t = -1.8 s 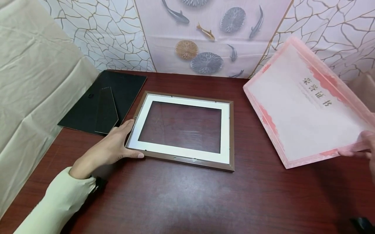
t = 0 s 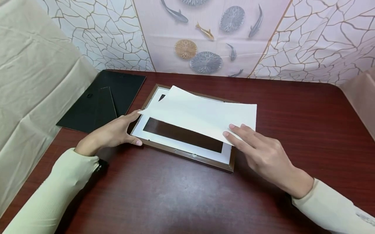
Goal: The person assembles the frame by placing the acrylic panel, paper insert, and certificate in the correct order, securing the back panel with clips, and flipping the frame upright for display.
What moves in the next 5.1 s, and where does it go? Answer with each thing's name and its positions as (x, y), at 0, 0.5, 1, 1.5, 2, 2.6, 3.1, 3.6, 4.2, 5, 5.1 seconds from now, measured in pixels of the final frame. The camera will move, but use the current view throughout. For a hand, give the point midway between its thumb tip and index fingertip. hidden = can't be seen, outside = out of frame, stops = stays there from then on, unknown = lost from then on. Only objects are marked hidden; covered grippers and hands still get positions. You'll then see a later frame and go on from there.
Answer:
brown wooden picture frame: (188, 124) (188, 124) (188, 124) (188, 124) (188, 124) (188, 124) (188, 124) (188, 124) (194, 120) stops
pink certificate with white back: (200, 116) (191, 119) (188, 121) (188, 121) (187, 122) (188, 122) (188, 123) (188, 123) (194, 119) stops
right hand: (237, 136) (226, 140) (222, 146) (220, 147) (216, 150) (213, 153) (234, 121) (239, 113) (246, 127) (241, 138) (240, 137)

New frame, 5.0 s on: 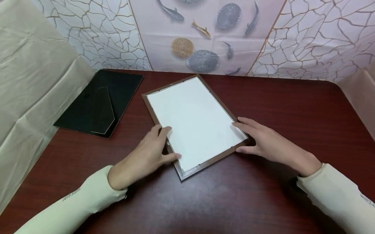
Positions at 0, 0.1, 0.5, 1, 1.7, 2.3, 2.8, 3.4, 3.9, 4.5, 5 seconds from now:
brown wooden picture frame: (193, 120) (193, 119) (198, 121) (208, 119) (210, 116) stops
pink certificate with white back: (193, 119) (193, 119) (198, 120) (208, 118) (210, 116) stops
left hand: (179, 141) (182, 147) (188, 155) (186, 146) (177, 136) (178, 137) (145, 129) (90, 124) (97, 128) (92, 121) (95, 121)
right hand: (238, 137) (238, 136) (241, 141) (242, 148) (243, 153) stops

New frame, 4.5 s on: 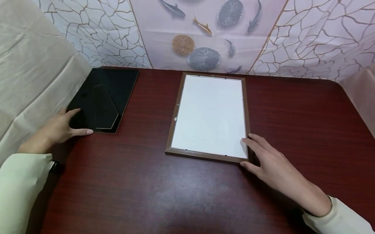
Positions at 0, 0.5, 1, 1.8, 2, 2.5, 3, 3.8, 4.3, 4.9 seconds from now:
black back panel with stand: (103, 98) (105, 98) (117, 97) (117, 97) (117, 97) (117, 97) (117, 97) (117, 97) (129, 100) hidden
left hand: (90, 119) (94, 120) (100, 119) (105, 116) (103, 117) (101, 119) (101, 117) (101, 115) (110, 120) unknown

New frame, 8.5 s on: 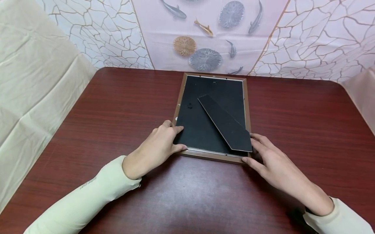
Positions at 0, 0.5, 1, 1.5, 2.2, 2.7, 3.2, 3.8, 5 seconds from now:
right hand: (246, 149) (246, 150) (248, 147) (249, 145) (237, 137) (236, 136) (243, 141) (247, 145) (249, 150)

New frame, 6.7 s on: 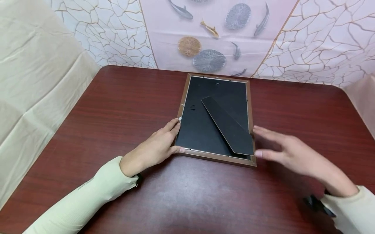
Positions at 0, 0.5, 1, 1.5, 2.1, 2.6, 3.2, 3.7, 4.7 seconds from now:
right hand: (256, 139) (248, 107) (247, 109) (247, 109) (246, 109) (245, 108) (235, 86) (232, 84) (232, 85)

